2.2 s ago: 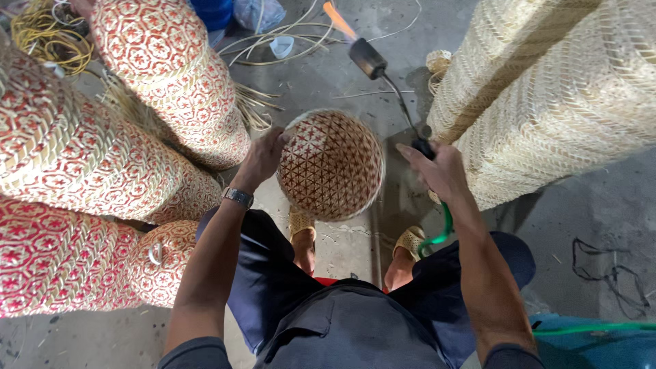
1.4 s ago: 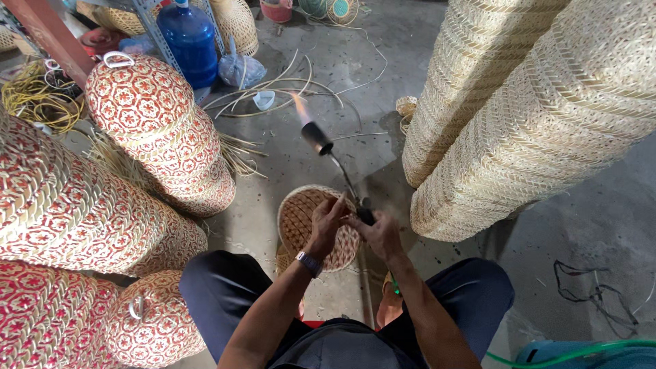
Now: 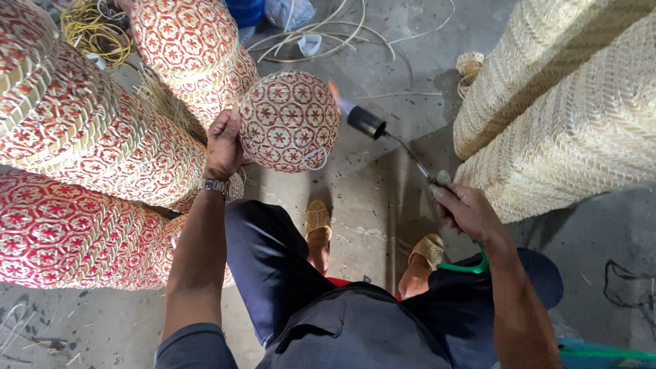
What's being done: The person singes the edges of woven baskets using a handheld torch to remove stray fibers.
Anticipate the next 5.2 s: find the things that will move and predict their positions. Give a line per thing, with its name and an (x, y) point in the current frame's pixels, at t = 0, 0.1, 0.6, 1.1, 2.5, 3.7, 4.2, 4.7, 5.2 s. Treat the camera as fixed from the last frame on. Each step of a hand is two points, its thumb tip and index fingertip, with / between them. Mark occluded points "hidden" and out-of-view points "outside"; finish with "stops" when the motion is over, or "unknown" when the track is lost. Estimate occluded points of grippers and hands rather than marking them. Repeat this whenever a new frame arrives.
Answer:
handheld gas torch: (404, 147) (394, 151) (386, 154) (399, 152) (378, 155) (436, 121) (439, 118) (442, 112) (422, 131)
round red-patterned woven basket: (289, 121) (282, 116) (285, 109) (290, 103) (289, 99) (185, 228) (175, 226) (180, 248) (180, 248)
left hand: (234, 114)/(242, 116) (226, 113)/(236, 115) (262, 124)/(273, 119) (247, 117)/(259, 113) (250, 106)/(261, 98) (153, 259)/(143, 272) (195, 213)/(152, 205) (203, 204)/(151, 194) (430, 182)/(424, 157)
right hand: (436, 189)/(439, 210) (433, 192)/(437, 211) (419, 193)/(413, 196) (431, 189)/(432, 201) (417, 185)/(416, 192) (451, 169)/(451, 188) (455, 169)/(452, 185) (451, 165)/(450, 177) (413, 190)/(417, 196)

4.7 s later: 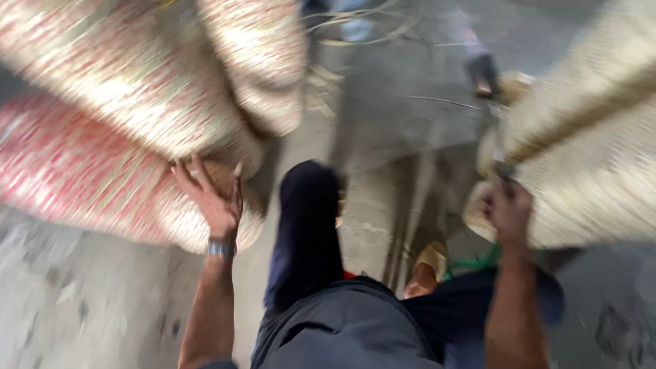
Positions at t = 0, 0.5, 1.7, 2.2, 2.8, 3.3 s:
handheld gas torch: (497, 123) (471, 139) (479, 145) stops
left hand: (240, 175)/(195, 156) (475, 191)/(473, 165) (471, 210)/(485, 175) (477, 212)/(491, 183) (475, 205)/(485, 188) (476, 204)/(486, 188)
right hand: (496, 178)/(492, 191) (451, 197)/(453, 204) (460, 206)/(472, 202) (456, 205)/(464, 203) (452, 207)/(461, 207) (454, 206)/(461, 209)

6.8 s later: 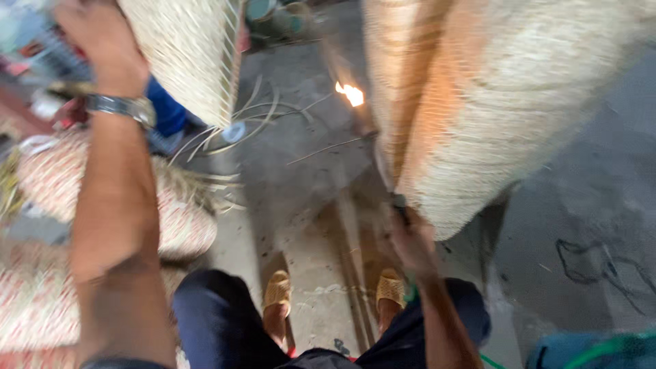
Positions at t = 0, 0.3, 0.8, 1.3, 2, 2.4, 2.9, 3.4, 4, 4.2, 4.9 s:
handheld gas torch: (381, 164) (309, 148) (277, 138) (286, 136) (280, 161) (297, 180) (313, 129) (303, 119) (288, 101) (266, 181) (255, 195)
plain squarish woven basket: hidden (191, 106) (192, 136) (194, 152) (206, 143) (193, 140) (228, 150) (258, 175) (276, 174) (252, 154) (214, 152)
right hand: (388, 209)/(386, 215) (351, 206)/(356, 212) (317, 189)/(331, 196) (321, 184)/(338, 197) (311, 202)/(314, 195) (328, 210)/(334, 206) (318, 188)/(330, 205) (305, 184)/(315, 190) (311, 163)/(322, 172) (300, 208)/(311, 203) (282, 220)/(299, 214)

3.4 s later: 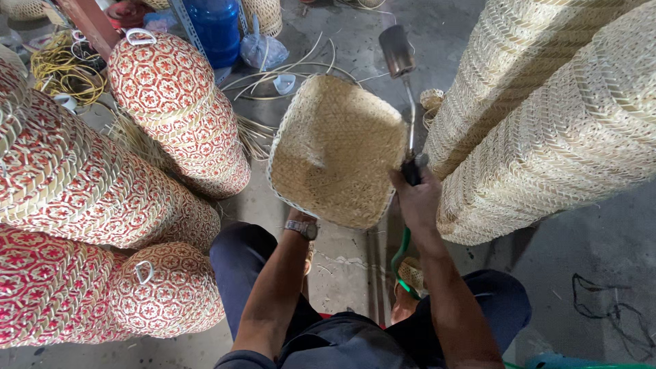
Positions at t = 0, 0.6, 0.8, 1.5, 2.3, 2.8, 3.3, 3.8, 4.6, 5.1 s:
handheld gas torch: (412, 108) (415, 87) (354, 159) (341, 170) (347, 153) (373, 152) (363, 163) (389, 158) (367, 128) (354, 174)
plain squarish woven basket: (336, 151) (353, 155) (335, 129) (297, 117) (290, 118) (285, 118) (309, 123) (307, 128) (316, 129) (318, 123)
left hand: (317, 166)/(325, 156) (311, 184)/(317, 179) (304, 177)/(307, 165) (281, 171)/(275, 158) (288, 181)/(271, 159) (291, 181)/(268, 158) (304, 179)/(286, 156) (301, 176)/(281, 155) (300, 175)/(284, 155) (301, 170)/(284, 144)
right hand: (393, 171)/(400, 179) (417, 153)/(423, 164) (385, 194)/(393, 191) (365, 200)/(379, 198) (368, 190)/(383, 185) (392, 194)/(407, 194) (382, 196)/(398, 197) (405, 193)/(419, 199) (387, 173)/(403, 172) (373, 199)/(386, 196)

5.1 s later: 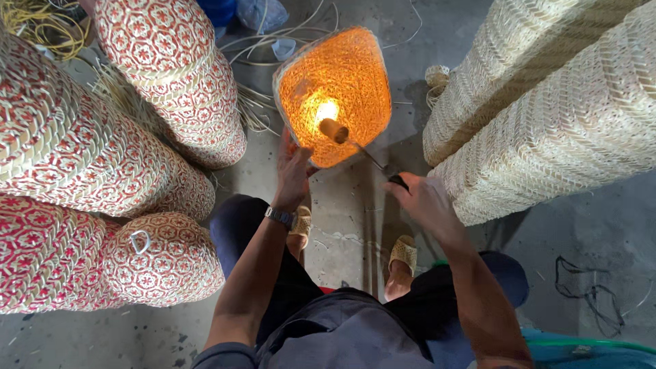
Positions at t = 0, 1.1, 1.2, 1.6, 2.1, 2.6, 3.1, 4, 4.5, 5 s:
handheld gas torch: (367, 156) (440, 98) (450, 93) (438, 117) (403, 142) (417, 157) (421, 135) (425, 137) (420, 143) (408, 145)
plain squarish woven basket: (332, 97) (349, 137) (360, 150) (363, 177) (339, 172) (337, 125) (305, 109) (287, 111) (289, 97) (284, 87)
left hand: (311, 147)/(294, 118) (306, 146)/(310, 139) (306, 152)/(310, 149) (322, 154)/(316, 134) (372, 165)/(369, 164) (302, 121)/(305, 128) (259, 102)/(261, 112) (227, 107)/(241, 102) (232, 107)/(252, 99) (227, 107)/(246, 99)
right hand: (386, 183)/(397, 182) (430, 163)/(444, 173) (431, 161)/(443, 170) (420, 175)/(429, 184) (396, 198)/(402, 203) (437, 198)/(437, 207) (458, 176)/(456, 183) (468, 179)/(468, 193) (461, 187)/(464, 202) (444, 192)/(438, 191)

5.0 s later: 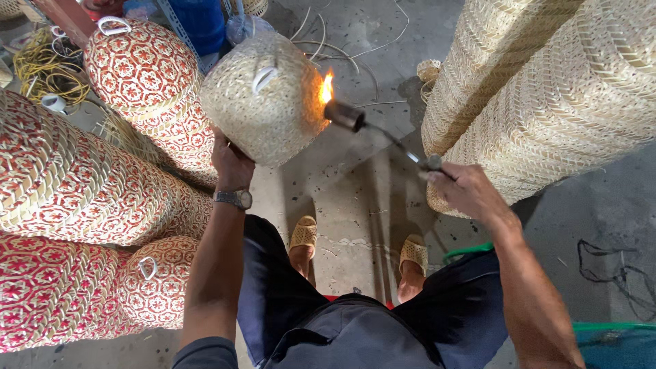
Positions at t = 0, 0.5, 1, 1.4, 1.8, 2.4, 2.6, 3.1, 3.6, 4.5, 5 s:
handheld gas torch: (390, 138) (394, 130) (403, 114) (382, 115) (375, 123) (375, 165) (379, 137) (380, 152) (386, 139) (397, 123) (382, 129)
plain squarish woven basket: (265, 99) (269, 96) (285, 107) (295, 109) (304, 120) (281, 117) (282, 115) (276, 107) (273, 102) (261, 90) (294, 104)
left hand: (213, 127)/(231, 117) (218, 121)/(232, 112) (238, 118)/(243, 132) (265, 125)/(268, 133) (281, 135)/(289, 143) (259, 131)/(265, 124) (257, 132)/(265, 124) (245, 137)/(252, 131) (228, 126)/(238, 120) (210, 126)/(219, 116) (259, 123)/(268, 131)
right hand: (431, 180)/(426, 179) (430, 173)/(429, 176) (439, 152)/(445, 164) (426, 145)/(433, 151) (410, 160)/(408, 156) (410, 187)/(427, 188) (414, 173)/(418, 173) (418, 180)/(427, 183) (426, 171)/(429, 172) (438, 158)/(441, 172) (427, 168)/(419, 163)

